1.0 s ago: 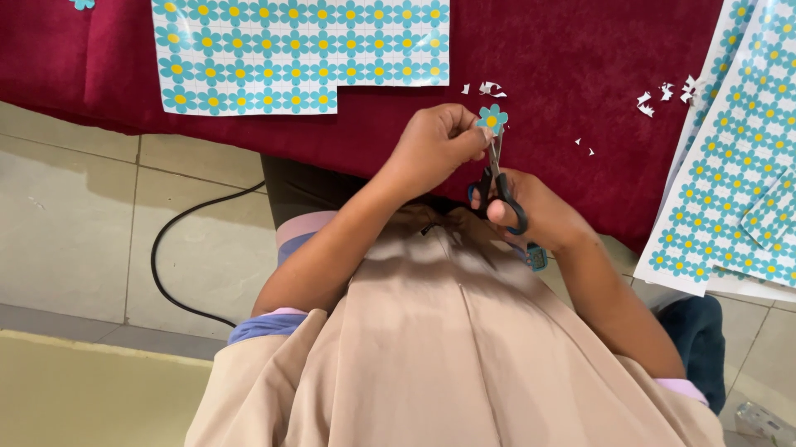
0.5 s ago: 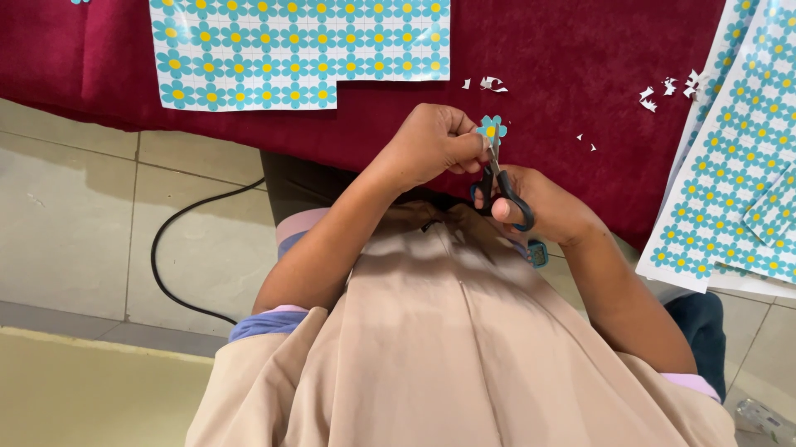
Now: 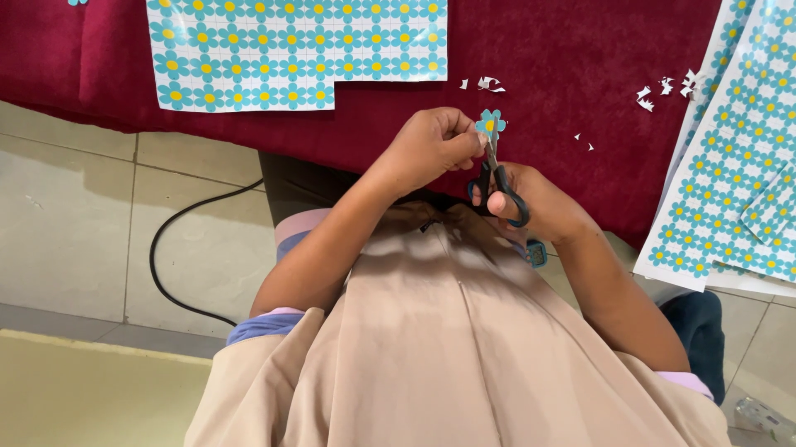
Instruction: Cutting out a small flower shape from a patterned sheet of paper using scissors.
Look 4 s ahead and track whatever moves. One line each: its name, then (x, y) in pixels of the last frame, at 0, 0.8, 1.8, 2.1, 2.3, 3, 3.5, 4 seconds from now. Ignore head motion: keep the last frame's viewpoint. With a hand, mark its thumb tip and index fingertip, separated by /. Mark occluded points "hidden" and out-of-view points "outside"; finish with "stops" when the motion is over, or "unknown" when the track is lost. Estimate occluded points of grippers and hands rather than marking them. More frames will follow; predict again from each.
black-handled scissors: (493, 174) (497, 171) (495, 168) (492, 165) (491, 163) (495, 160) (563, 74) outside
small blue paper flower with yellow center: (490, 124) (499, 121) (499, 118) (497, 114) (497, 112) (497, 110) (442, 94) (441, 109)
left hand: (477, 144)/(477, 148) (481, 138)/(485, 141) (480, 135)/(483, 138) (479, 133)/(483, 134) (479, 130)/(484, 130) (482, 113)/(482, 116) (432, 99)/(430, 113) (432, 111)/(430, 121)
right hand: (482, 204)/(483, 202) (486, 200)/(483, 197) (477, 198)/(488, 202) (475, 189)/(489, 198) (470, 184)/(492, 196) (472, 184)/(494, 193) (524, 102)/(587, 69) (524, 43)/(542, 24)

